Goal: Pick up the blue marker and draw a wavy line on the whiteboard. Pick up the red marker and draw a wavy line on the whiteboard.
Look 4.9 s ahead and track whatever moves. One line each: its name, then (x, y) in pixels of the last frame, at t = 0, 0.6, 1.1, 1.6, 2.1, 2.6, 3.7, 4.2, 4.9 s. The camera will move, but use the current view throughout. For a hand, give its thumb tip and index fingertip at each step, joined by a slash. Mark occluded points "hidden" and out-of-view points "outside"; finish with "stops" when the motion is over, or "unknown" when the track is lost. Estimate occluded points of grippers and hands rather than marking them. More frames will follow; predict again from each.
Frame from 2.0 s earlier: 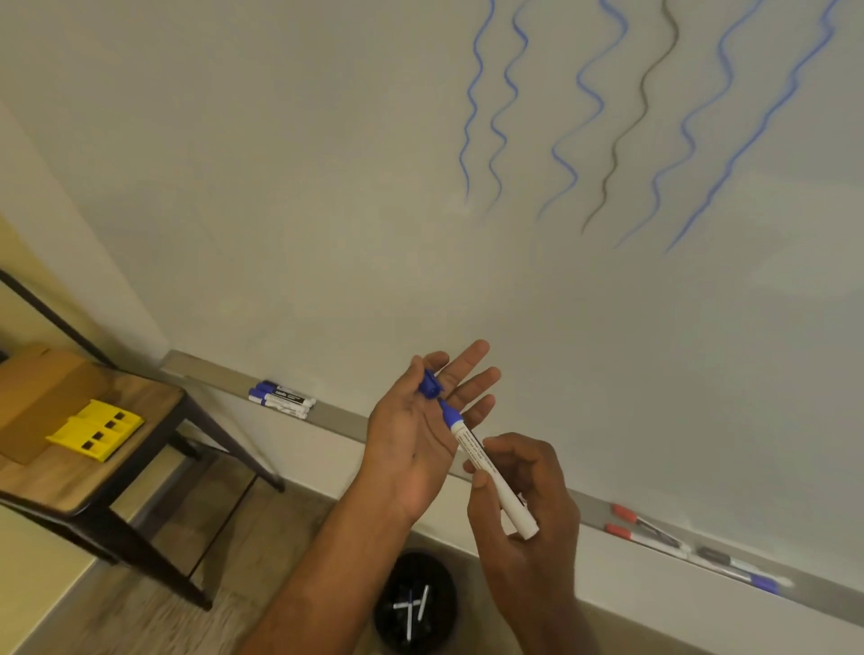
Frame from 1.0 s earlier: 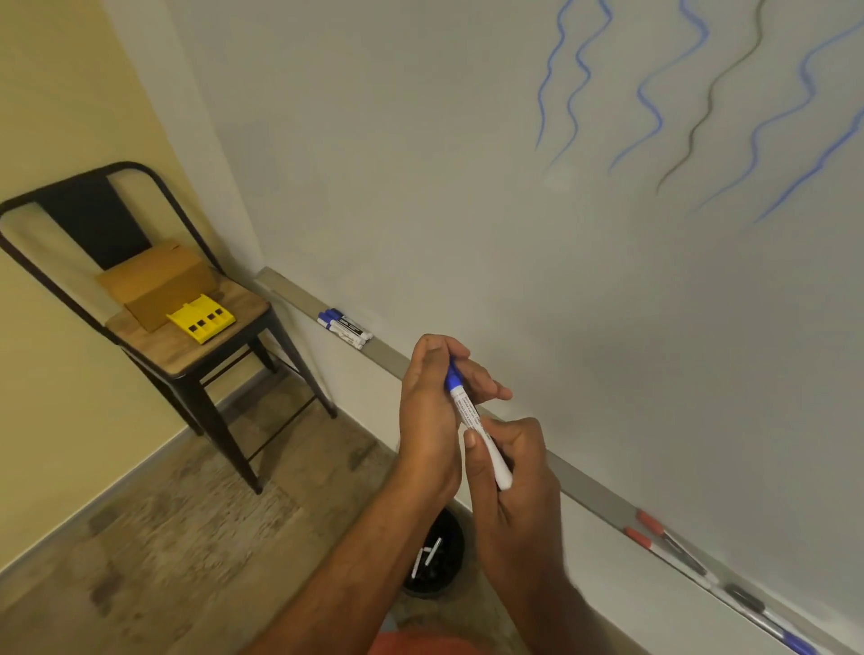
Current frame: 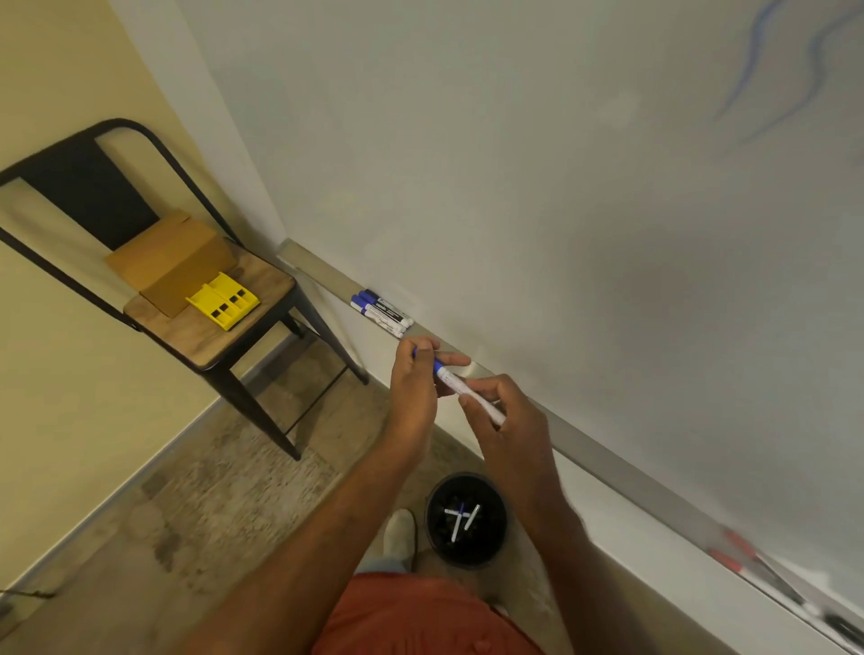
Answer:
white marker with blue tip: (466, 392) (422, 357) stops
white marker with red tip: (749, 578) (749, 578) (749, 578) (749, 578) (749, 578) (749, 578) (740, 574) (742, 540) (836, 533)
blue marker cap: (436, 366) (400, 346) (410, 339) stops
red marker cap: (725, 560) (725, 560) (725, 560) (725, 560) (725, 560) (725, 560) (732, 564) (753, 523) hidden
left hand: (423, 344)/(441, 349) (396, 330)/(397, 335) (396, 340)/(388, 316) (398, 342)/(390, 317) (465, 397)/(463, 366) (627, 522)/(631, 484) (738, 567)/(734, 562) (770, 538)/(763, 540) (756, 471)/(790, 535)
right hand: (467, 396)/(465, 388) (434, 365)/(430, 353) (444, 363)/(436, 351) (441, 366)/(438, 354) (504, 407)/(503, 394) (668, 541)/(671, 521) (762, 608)/(759, 578) (757, 557)/(745, 546) (736, 510)/(700, 474)

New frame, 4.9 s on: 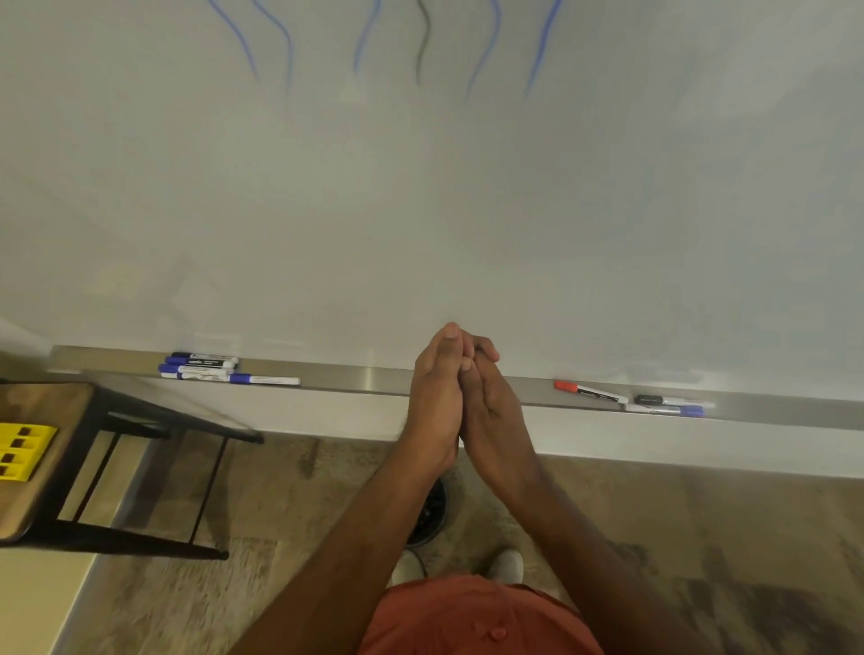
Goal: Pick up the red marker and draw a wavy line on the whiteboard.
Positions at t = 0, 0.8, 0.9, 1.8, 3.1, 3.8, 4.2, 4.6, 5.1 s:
white marker with red tip: (550, 341) (577, 245) (626, 172) outside outside (640, 97) (658, 98) (743, 96) (508, 323)
red marker cap: hidden hidden (408, 128) hidden hidden hidden hidden hidden (343, 170)
left hand: (456, 328)/(484, 360) (421, 175)/(452, 196) (421, 125)/(444, 151) unknown
right hand: (465, 364)/(436, 353) (560, 284)/(567, 229) (592, 245)/(602, 148) unknown

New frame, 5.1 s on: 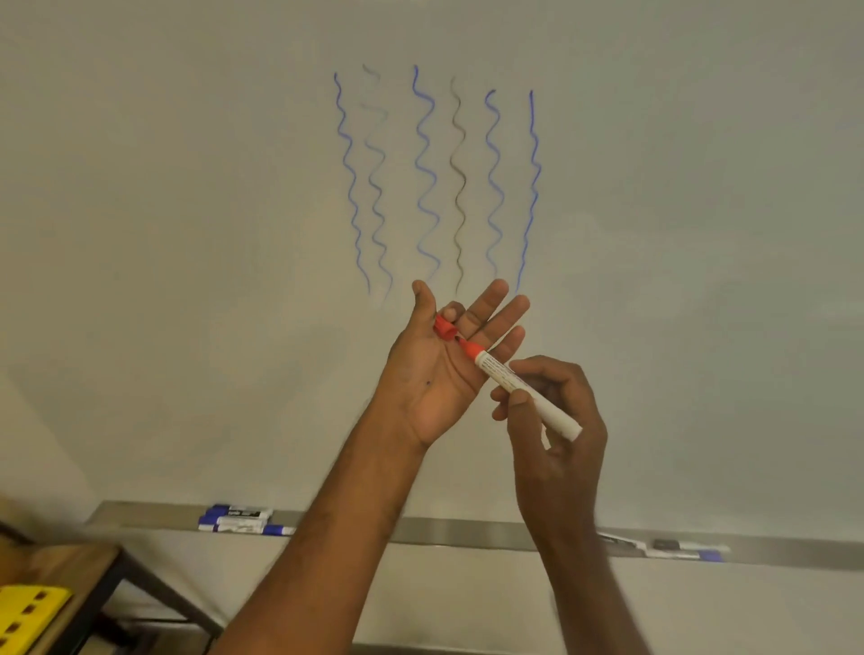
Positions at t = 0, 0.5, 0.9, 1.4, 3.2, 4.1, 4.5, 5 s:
white marker with red tip: (521, 389) (516, 436) (475, 484) (466, 508) outside outside outside hidden
black-and-white marker with red tip: (618, 540) (618, 540) (618, 540) (618, 540) (618, 540) (602, 542) (591, 536) hidden
red marker cap: (444, 328) (423, 384) (407, 429) (390, 452) hidden (482, 637) (482, 637) hidden
red marker cap: hidden hidden hidden (577, 530) (577, 530) (582, 534) (570, 521) (562, 500)
left hand: (427, 281)/(456, 320) (412, 340)/(431, 365) (394, 379)/(414, 397) (377, 426)/(398, 445) outside (550, 584)/(546, 565) (560, 536)/(558, 537) (577, 490)/(603, 499)
right hand: (525, 390)/(514, 370) (479, 435)/(473, 421) (428, 471)/(427, 451) (411, 482)/(408, 461) outside (610, 543)/(606, 535) (596, 538)/(593, 526) (588, 523)/(574, 517)

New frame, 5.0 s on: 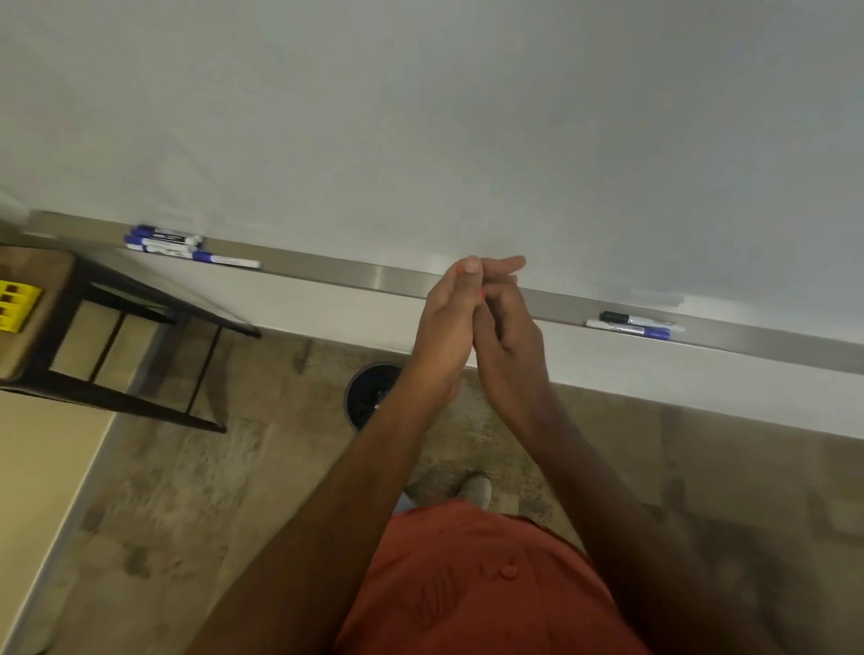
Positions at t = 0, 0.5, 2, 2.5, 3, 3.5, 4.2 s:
red marker cap: (462, 269) hidden outside outside outside outside outside
left hand: (474, 261)/(512, 274) (438, 237)/(484, 272) outside unknown
right hand: (480, 300)/(469, 291) (459, 287)/(432, 277) outside unknown

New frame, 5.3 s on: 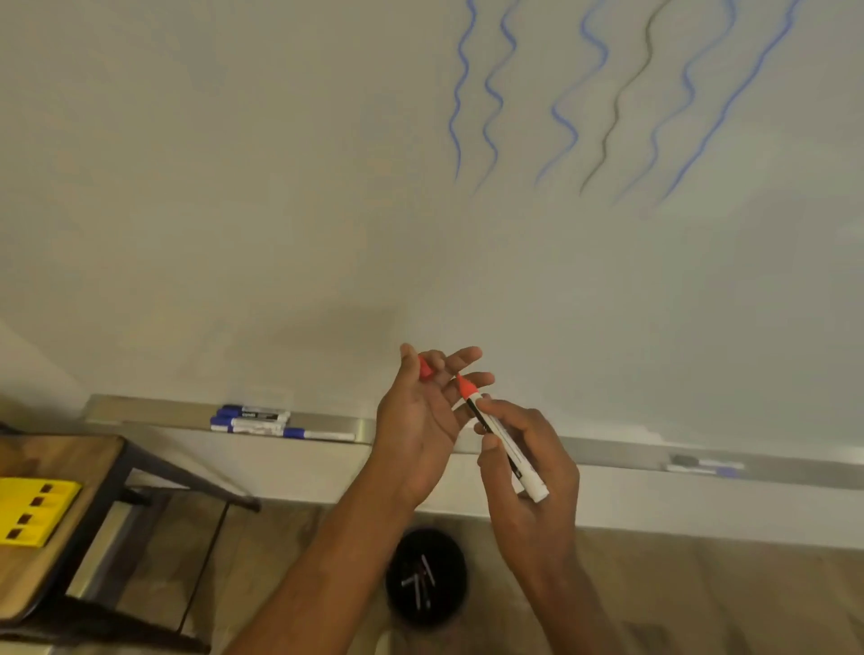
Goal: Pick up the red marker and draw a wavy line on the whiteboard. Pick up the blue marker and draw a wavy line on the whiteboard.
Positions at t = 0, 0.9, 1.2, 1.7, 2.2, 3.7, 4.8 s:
black-and-white marker with red tip: (504, 440) (602, 522) (600, 566) (528, 577) (485, 593) hidden hidden
red marker cap: (424, 367) (547, 482) (545, 526) (486, 566) (470, 593) hidden hidden
left hand: (414, 347)/(452, 375) (530, 459)/(566, 468) (528, 508)/(560, 517) (472, 558)/(489, 556) (464, 625)/(452, 625) (610, 489)/(603, 466) (621, 484)/(604, 472)
right hand: (491, 440)/(484, 406) (610, 537)/(596, 504) (610, 584)/(587, 547) (537, 581)/(527, 570) (497, 597)/(488, 603) (705, 484)/(702, 467) (691, 465)/(685, 464)

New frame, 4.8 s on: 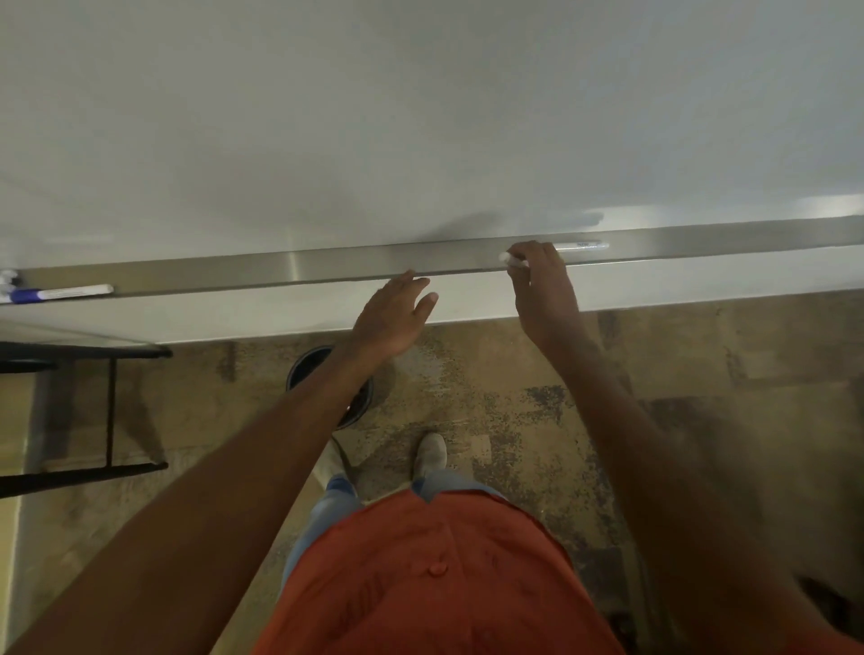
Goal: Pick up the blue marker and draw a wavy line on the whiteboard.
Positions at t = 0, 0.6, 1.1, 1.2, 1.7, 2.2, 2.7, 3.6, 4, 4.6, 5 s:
blue-tipped marker with printed label: (521, 261) (291, 268) (22, 264) (1, 295) outside outside hidden hidden hidden hidden hidden
blue marker cap: hidden (270, 267) (110, 228) (90, 224) outside outside hidden hidden hidden hidden hidden
left hand: (429, 295)/(424, 281) (213, 258)/(264, 258) outside/(82, 227) outside/(65, 234) outside outside unknown
right hand: (511, 260)/(508, 259) (301, 262)/(317, 258) (28, 250)/outside outside outside outside unknown

